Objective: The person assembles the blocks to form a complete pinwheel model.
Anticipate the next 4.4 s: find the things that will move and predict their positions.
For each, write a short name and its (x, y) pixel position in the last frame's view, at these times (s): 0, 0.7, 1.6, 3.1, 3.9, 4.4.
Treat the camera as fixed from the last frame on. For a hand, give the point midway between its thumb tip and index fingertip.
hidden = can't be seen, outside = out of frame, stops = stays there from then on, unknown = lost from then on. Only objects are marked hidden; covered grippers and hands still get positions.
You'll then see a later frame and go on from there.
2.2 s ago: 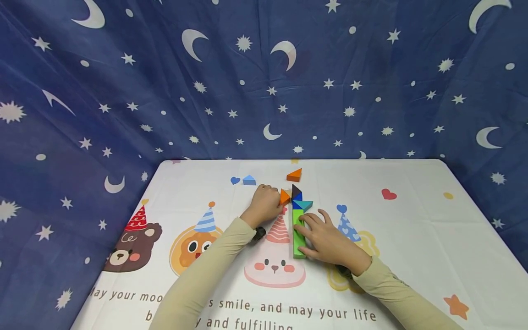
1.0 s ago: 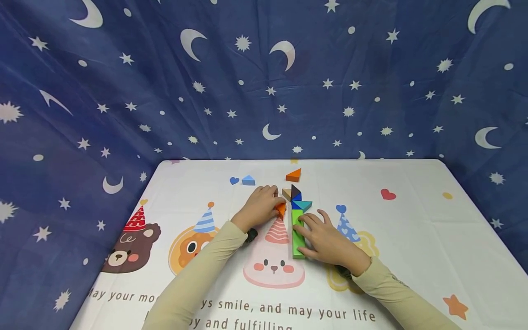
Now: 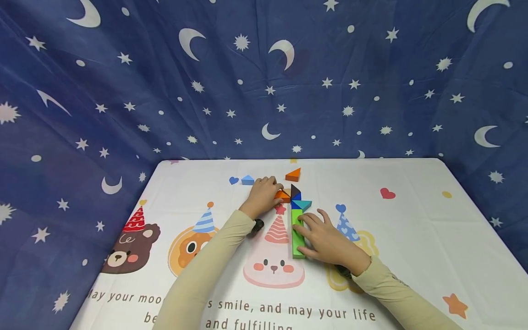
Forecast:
orange triangular block: (294, 174) (294, 174) (294, 174) (276, 178) (259, 183) (259, 183)
light blue triangular block: (248, 181) (248, 181) (248, 181) hidden hidden (237, 186)
left hand: (282, 194) (280, 197) (279, 194) (278, 179) (254, 182) (237, 189)

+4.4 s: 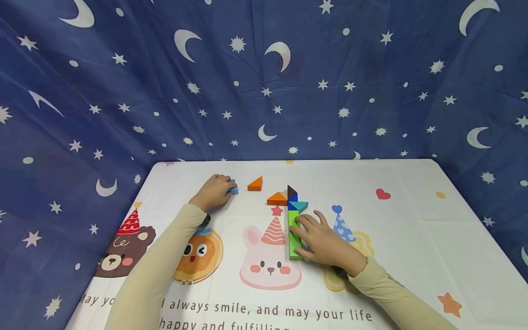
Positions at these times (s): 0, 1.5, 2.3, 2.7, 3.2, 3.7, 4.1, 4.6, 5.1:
orange triangular block: (256, 185) (256, 185) (256, 185) (256, 185) (256, 185) (257, 185) (251, 192) (248, 217) (271, 222)
light blue triangular block: (233, 187) (270, 215) (276, 211) (281, 210) (270, 209) stops
left hand: (234, 190) (271, 215) (271, 211) (275, 208) (260, 206) (259, 184) (253, 191) (250, 217) (272, 222)

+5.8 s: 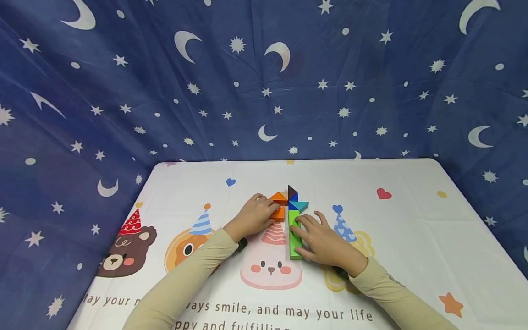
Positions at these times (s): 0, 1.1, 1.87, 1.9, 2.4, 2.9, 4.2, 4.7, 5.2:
left hand: (277, 214) (276, 215) (275, 216) (275, 216) (275, 213) (272, 216) (276, 214) (269, 207) (258, 206)

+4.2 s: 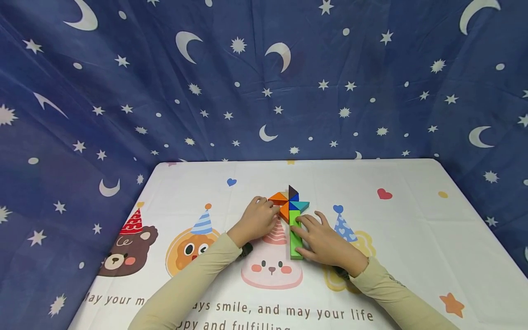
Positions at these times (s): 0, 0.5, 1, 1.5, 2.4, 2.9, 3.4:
light blue triangular block: hidden hidden (264, 206) (274, 207) (281, 204) stops
left hand: (276, 214) (270, 206) (259, 206) (267, 208) (274, 210) stops

